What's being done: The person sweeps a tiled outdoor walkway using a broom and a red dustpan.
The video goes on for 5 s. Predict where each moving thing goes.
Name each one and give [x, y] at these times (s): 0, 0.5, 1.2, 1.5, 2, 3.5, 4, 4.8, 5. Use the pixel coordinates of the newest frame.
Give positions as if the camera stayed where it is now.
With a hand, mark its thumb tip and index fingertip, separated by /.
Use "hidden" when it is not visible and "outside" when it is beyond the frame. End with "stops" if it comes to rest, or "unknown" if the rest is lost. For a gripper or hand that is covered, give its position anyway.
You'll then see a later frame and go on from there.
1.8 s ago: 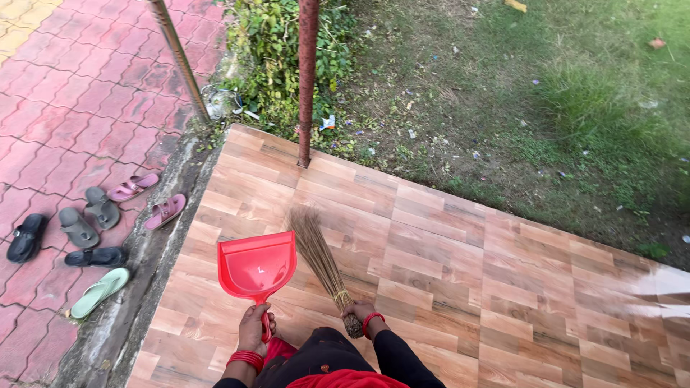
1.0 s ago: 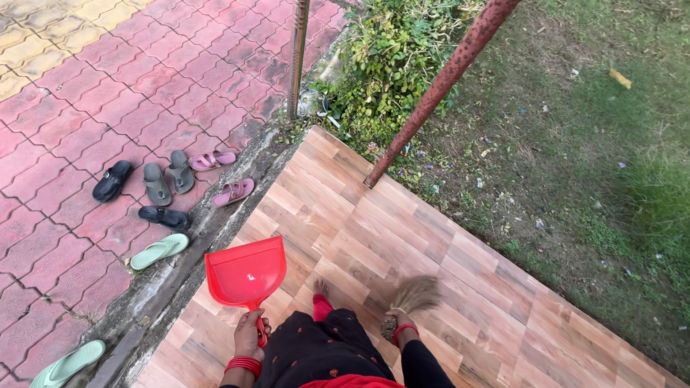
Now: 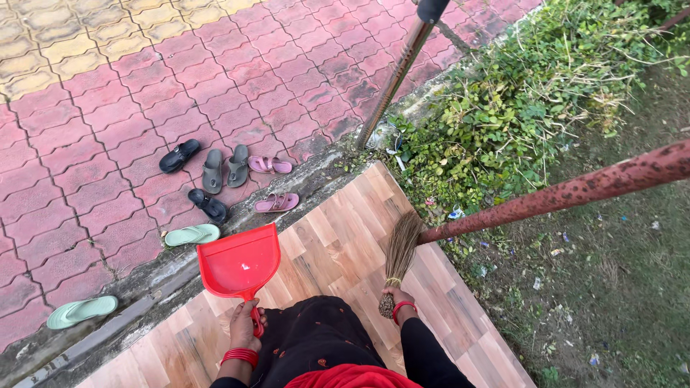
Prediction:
red plastic dustpan: [240, 265] [224, 210] [203, 180] [212, 149] [223, 107] outside outside outside outside
straw hand broom: [398, 262] [316, 202] [345, 206] [294, 141] [355, 108] [399, 28] outside [354, 10] [329, 2]
left hand: [254, 300]/[256, 299] [233, 245]/[236, 246] [214, 210]/[214, 213] [222, 181]/[224, 183] [240, 138]/[240, 142] [240, 17]/[240, 22] outside outside outside
right hand: [381, 284]/[384, 288] [323, 235]/[324, 235] [329, 221]/[331, 226] [306, 186]/[309, 179] [346, 126]/[349, 132] [384, 32]/[385, 37] outside/[302, 4] [333, 16]/[331, 21] [311, 10]/[309, 17]

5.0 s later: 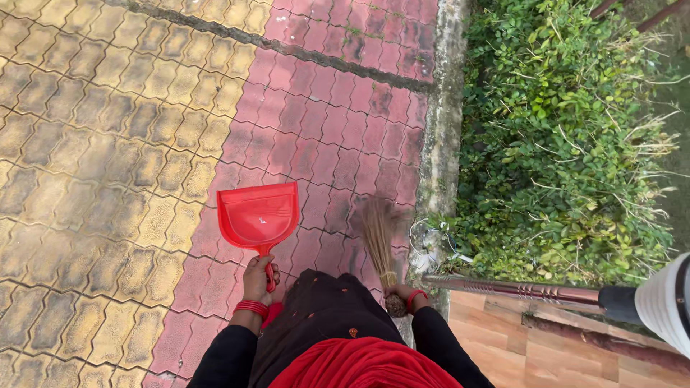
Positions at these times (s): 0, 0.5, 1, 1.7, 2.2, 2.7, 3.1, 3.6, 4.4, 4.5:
red plastic dustpan: [259, 219] [317, 181] [343, 153] [364, 116] [363, 68] [360, 67] [399, 32] [381, 36] outside outside
straw hand broom: [381, 253] [419, 218] [404, 189] [470, 176] [393, 123] [466, 114] [415, 92] [488, 69] [480, 30] [487, 36]
left hand: [271, 256]/[268, 259] [319, 217]/[315, 219] [348, 191]/[346, 192] [366, 147]/[362, 150] [365, 99]/[360, 102] [365, 94]/[364, 96] [402, 61]/[398, 65] [389, 62]/[387, 65] [388, 16]/[386, 19] [386, 18]/[385, 21]
right hand: [381, 288]/[381, 293] [409, 259]/[411, 255] [405, 226]/[402, 223] [447, 190]/[445, 195] [407, 160]/[407, 149] [445, 129]/[444, 136] [432, 115]/[425, 107] [471, 86]/[470, 91] [466, 52]/[467, 59] [469, 48]/[467, 56]

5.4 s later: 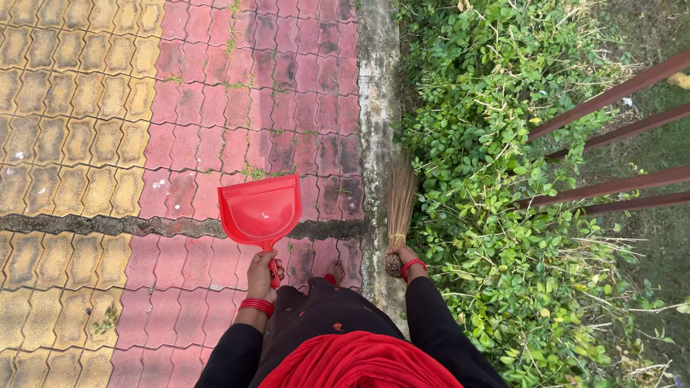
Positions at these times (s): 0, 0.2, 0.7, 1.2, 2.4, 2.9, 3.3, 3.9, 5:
red plastic dustpan: [261, 212] [269, 202] [265, 186] [243, 133] [290, 61] [275, 58] [275, 12] outside outside
straw hand broom: [400, 213] [390, 205] [332, 183] [352, 156] [332, 109] [401, 68] [319, 71] [386, 24] outside
left hand: [273, 253]/[272, 253] [281, 243]/[280, 245] [278, 224]/[276, 227] [257, 169]/[257, 171] [300, 96]/[299, 100] [289, 89]/[288, 93] [285, 43]/[284, 46] [272, 25]/[271, 29] outside
right hand: [387, 247]/[386, 248] [376, 239]/[379, 242] [354, 233]/[354, 216] [346, 187]/[348, 182] [355, 136]/[353, 124] [386, 91]/[387, 99] [343, 95]/[341, 89] [371, 42]/[374, 51] [370, 6]/[372, 15]

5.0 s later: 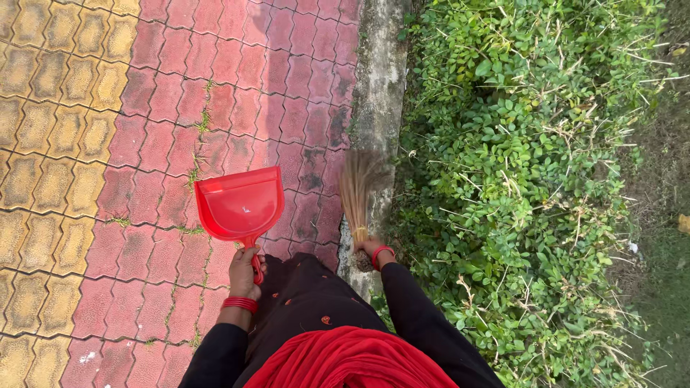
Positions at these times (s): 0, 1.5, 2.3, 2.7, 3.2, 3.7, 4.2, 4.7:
red plastic dustpan: [240, 207] [246, 91] [281, 40] [275, 28] outside outside outside outside
straw hand broom: [357, 207] [337, 119] [327, 92] [406, 64] [319, 39] [398, 9] outside outside
left hand: [256, 248]/[254, 249] [254, 131]/[253, 134] [294, 78]/[291, 83] [287, 64]/[284, 68] outside outside outside outside
right hand: [350, 247]/[353, 245] [342, 170]/[350, 157] [353, 134]/[356, 115] [390, 92]/[394, 99] [344, 74]/[343, 65] [379, 31]/[382, 37] [369, 22]/[368, 10] outside

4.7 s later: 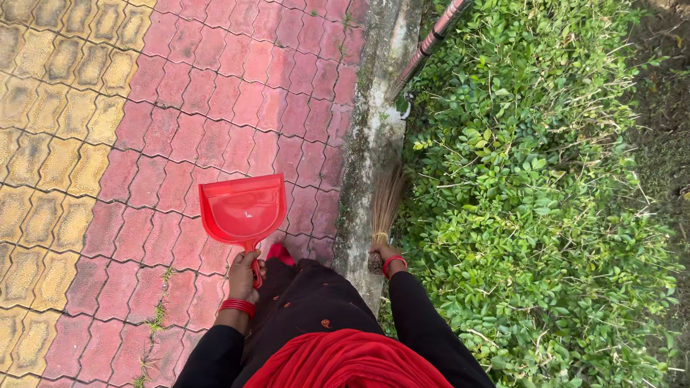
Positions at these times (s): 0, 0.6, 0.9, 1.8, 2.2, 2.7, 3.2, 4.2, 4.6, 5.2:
red plastic dustpan: [244, 211] [253, 133] [235, 121] [274, 69] [285, 59] [282, 25] outside outside outside outside
straw hand broom: [384, 213] [321, 178] [387, 158] [383, 103] [329, 113] [384, 62] [315, 59] [337, 21] outside outside
left hand: [256, 253]/[256, 254] [255, 175]/[257, 176] [243, 159]/[241, 162] [282, 107]/[280, 111] [294, 96]/[294, 98] [289, 60]/[287, 64] [280, 17]/[277, 21] outside outside outside
right hand: [368, 249]/[370, 247] [333, 222]/[341, 204] [362, 186]/[366, 189] [371, 137]/[375, 138] [346, 139]/[343, 131] [374, 97]/[387, 98] [334, 89]/[336, 83] [360, 47]/[357, 40] [401, 13]/[404, 20] outside

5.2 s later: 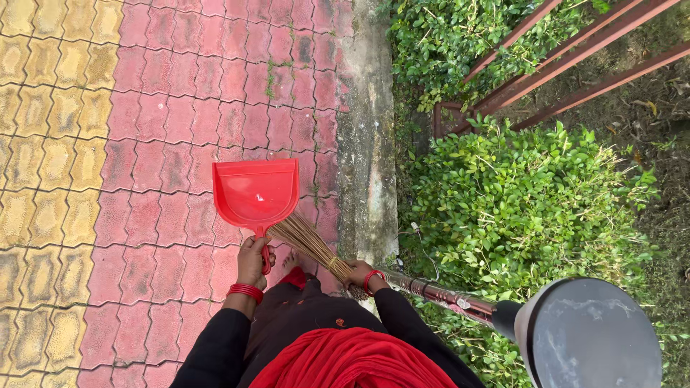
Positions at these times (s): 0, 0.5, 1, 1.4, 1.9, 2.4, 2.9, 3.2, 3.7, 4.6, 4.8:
red plastic dustpan: [257, 195] [248, 178] [263, 142] [281, 126] [278, 110] [255, 49] [254, 39] [252, 31] [283, 1] outside outside
straw hand broom: [308, 241] [395, 196] [303, 191] [394, 136] [330, 146] [378, 92] [300, 91] [332, 60] [353, 45] [362, 18] [314, 13]
left hand: [267, 238]/[265, 240] [257, 217]/[256, 220] [275, 180]/[273, 183] [294, 163]/[292, 165] [291, 145]/[288, 148] [266, 86]/[265, 89] [264, 74]/[262, 78] [265, 65]/[265, 68] [295, 35]/[295, 38] outside outside
right hand: [342, 286]/[340, 262] [371, 224]/[381, 223] [346, 224]/[338, 204] [389, 170]/[387, 168] [353, 175]/[349, 164] [366, 121]/[367, 127] [326, 124]/[326, 121] [349, 93]/[351, 93] [359, 71]/[357, 77] [358, 51]/[363, 59] [334, 44]/[332, 45]

